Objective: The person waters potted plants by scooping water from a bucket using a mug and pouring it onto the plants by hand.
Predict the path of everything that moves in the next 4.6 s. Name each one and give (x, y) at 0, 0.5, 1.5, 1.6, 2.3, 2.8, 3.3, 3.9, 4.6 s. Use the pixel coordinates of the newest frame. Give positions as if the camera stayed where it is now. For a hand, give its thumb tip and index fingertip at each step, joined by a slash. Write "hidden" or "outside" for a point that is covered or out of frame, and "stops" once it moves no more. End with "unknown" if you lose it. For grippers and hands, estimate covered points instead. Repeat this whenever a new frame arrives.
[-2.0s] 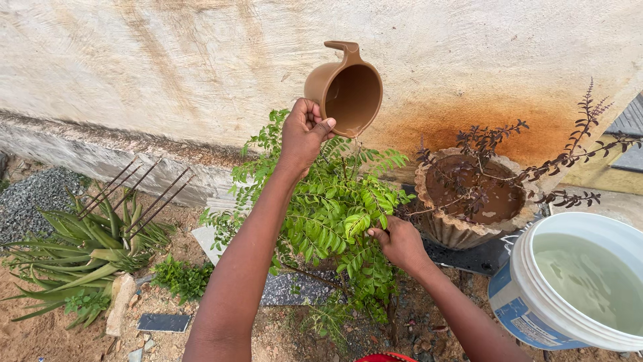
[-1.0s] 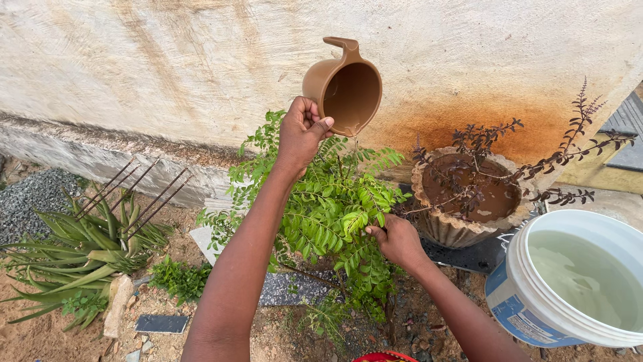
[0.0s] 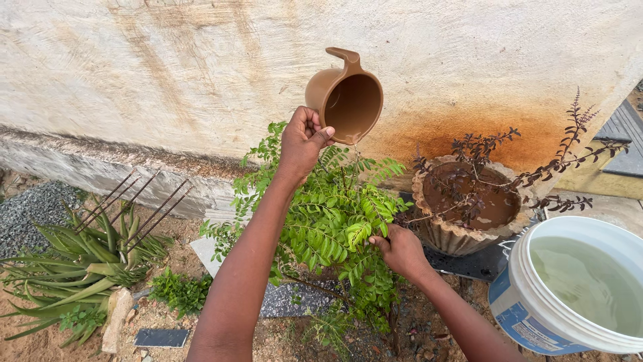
brown plastic mug: (346, 102) (343, 102) (346, 102) (346, 103) (347, 101) (352, 103) (349, 114) (442, 259) (594, 262)
left hand: (331, 129)/(319, 125) (329, 131)/(317, 127) (330, 132)/(319, 128) (331, 132)/(319, 128) (333, 131)/(321, 127) (335, 133)/(324, 128) (335, 141)/(323, 137) (406, 267)/(396, 260) (361, 314)/(364, 316)
right hand: (371, 239)/(386, 239) (370, 239)/(386, 239) (369, 244)/(388, 251) (369, 245)/(387, 251) (368, 246)/(387, 252) (368, 247)/(386, 252) (364, 257)/(382, 259) (488, 250)/(471, 239) (614, 279)/(630, 283)

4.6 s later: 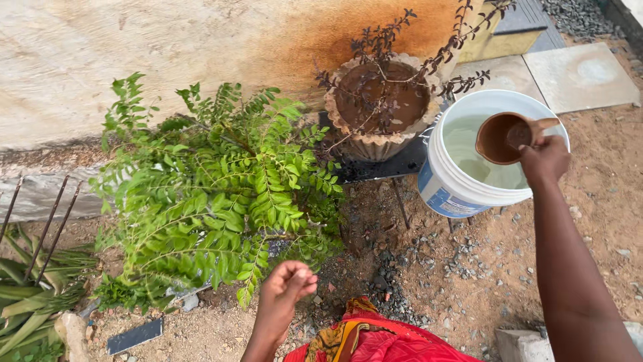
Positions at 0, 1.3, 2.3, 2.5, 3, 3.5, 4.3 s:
brown plastic mug: (506, 138) (490, 173) (318, 304) (322, 304) (350, 130) (310, 89) (313, 73)
left hand: (308, 273)/(312, 273) (345, 311)/(333, 275) (303, 361)/(287, 339) outside/(284, 330) (182, 339)/(182, 317) (237, 264)/(236, 250) (261, 225)/(256, 222)
right hand: (523, 149)/(536, 148) (517, 189)/(519, 200) (352, 258)/(353, 269) (361, 246)/(362, 269) (389, 70)/(395, 101) (332, 25)/(347, 55) (336, 3)/(344, 35)

